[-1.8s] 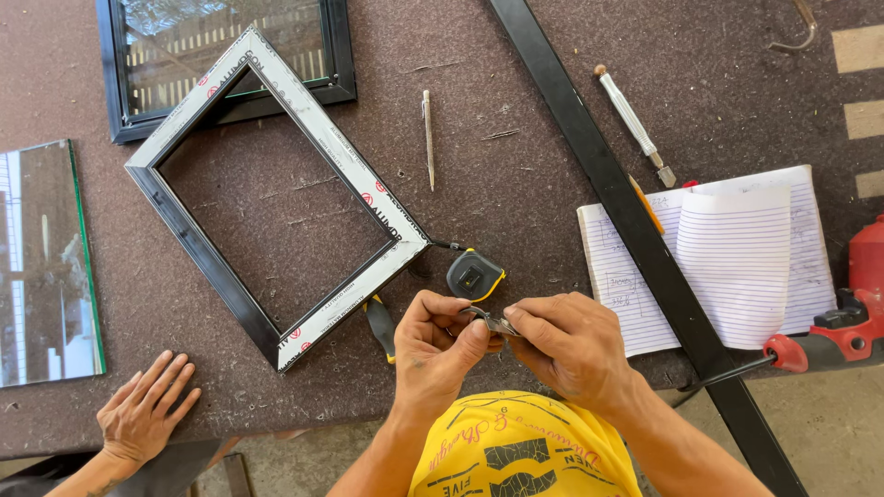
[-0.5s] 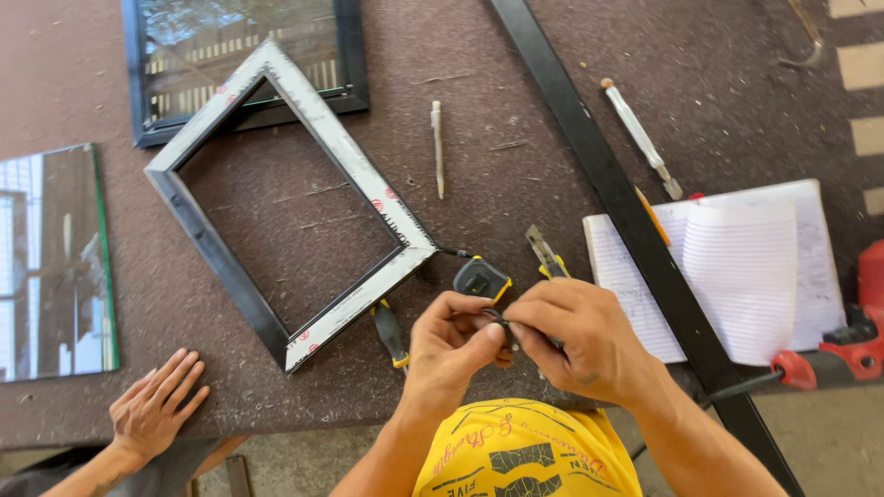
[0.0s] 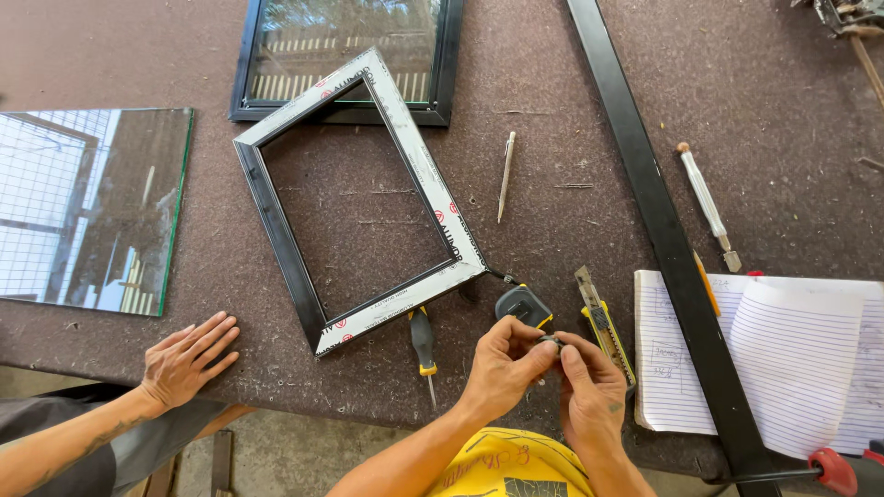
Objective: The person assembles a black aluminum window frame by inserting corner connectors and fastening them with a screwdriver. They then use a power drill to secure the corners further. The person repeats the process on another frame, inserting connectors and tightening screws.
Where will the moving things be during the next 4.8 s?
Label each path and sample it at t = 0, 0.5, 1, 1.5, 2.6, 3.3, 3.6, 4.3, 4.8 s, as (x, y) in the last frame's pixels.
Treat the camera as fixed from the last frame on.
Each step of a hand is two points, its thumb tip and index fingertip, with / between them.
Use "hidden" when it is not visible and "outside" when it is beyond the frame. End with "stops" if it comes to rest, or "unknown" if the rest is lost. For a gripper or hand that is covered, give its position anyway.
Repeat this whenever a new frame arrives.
black aluminum frame without glass: (356, 203) (357, 204) (296, 191) (289, 226) (273, 233) (263, 229) stops
small dark curved insert piece: (551, 342) (593, 334) (549, 315) (510, 332) (471, 365) (461, 372) hidden hidden hidden
left hand: (552, 346)/(545, 339) (462, 289)/(444, 252) (361, 261)/(391, 239) (385, 326)/(404, 297) (413, 350)/(419, 313) (479, 354)/(444, 332) (470, 357)/(435, 331) (454, 348)/(427, 322) (464, 347)/(434, 321)
right hand: (569, 355)/(563, 339) (603, 334)/(612, 313) (555, 330)/(577, 297) (515, 349)/(527, 327) (482, 382)/(481, 356) (457, 380)/(463, 372) (462, 378)/(460, 371) (442, 368)/(446, 358) (453, 364)/(452, 354)

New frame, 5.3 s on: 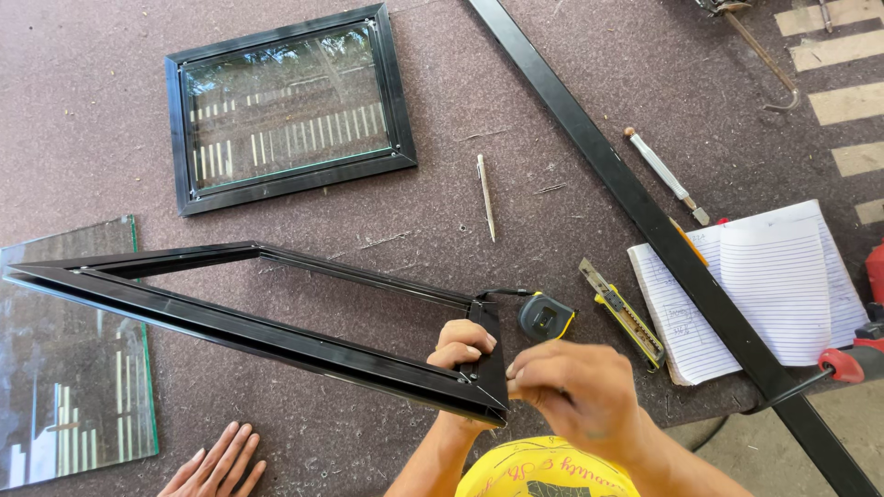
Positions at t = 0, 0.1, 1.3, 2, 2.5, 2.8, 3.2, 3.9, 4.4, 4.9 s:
black aluminum frame without glass: (276, 320) (277, 321) (292, 298) (264, 318) (244, 338) (240, 335) (249, 332) (295, 318) (306, 326) (291, 327)
yellow and black screwdriver: hidden hidden hidden (592, 408) (547, 419) (551, 410) (543, 403) (584, 384) (638, 373) (625, 376)
left hand: (523, 381)/(471, 355) (525, 377)/(471, 356) (285, 403)/(315, 360) (217, 429)/(264, 394) (240, 433)/(250, 395) (243, 423)/(245, 383) (211, 422)/(258, 386) (193, 431)/(240, 394) (184, 431)/(232, 391) (185, 431)/(232, 391)
right hand: (508, 387)/(525, 376) (505, 385)/(521, 365) (454, 405)/(439, 376) (585, 427)/(572, 388) (571, 452)/(559, 397) (575, 439)/(554, 385) (565, 433)/(544, 380) (599, 409)/(575, 363) (651, 394)/(631, 352) (639, 394)/(620, 354)

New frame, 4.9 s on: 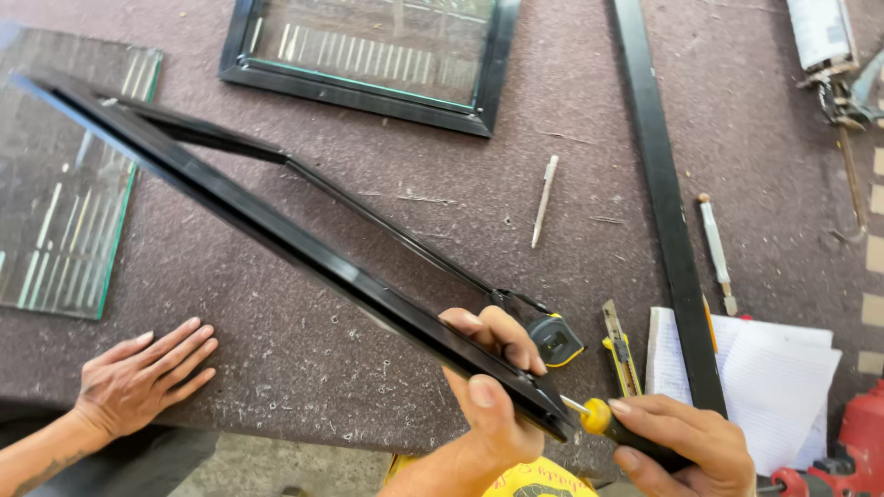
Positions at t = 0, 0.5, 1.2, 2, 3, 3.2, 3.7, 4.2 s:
black aluminum frame without glass: (311, 248) (278, 224) (322, 231) (319, 233) (305, 232) (294, 257) (291, 240) (298, 251)
yellow and black screwdriver: (619, 428) (603, 428) (630, 441) (618, 424) (538, 383) stops
left hand: (160, 311)/(229, 291) (193, 303)/(267, 275) (366, 340)/(411, 287) (374, 351)/(415, 292) (395, 343)/(418, 286) (420, 350)/(421, 297) (423, 175)/(390, 190) (470, 148)/(462, 88)
right hand: (625, 450)/(625, 406) (565, 452)/(567, 407) (535, 442)/(545, 401) (539, 438)/(541, 392) (521, 387)/(533, 359) (518, 382)/(531, 359) (523, 311)/(533, 288) (538, 297)/(547, 274)

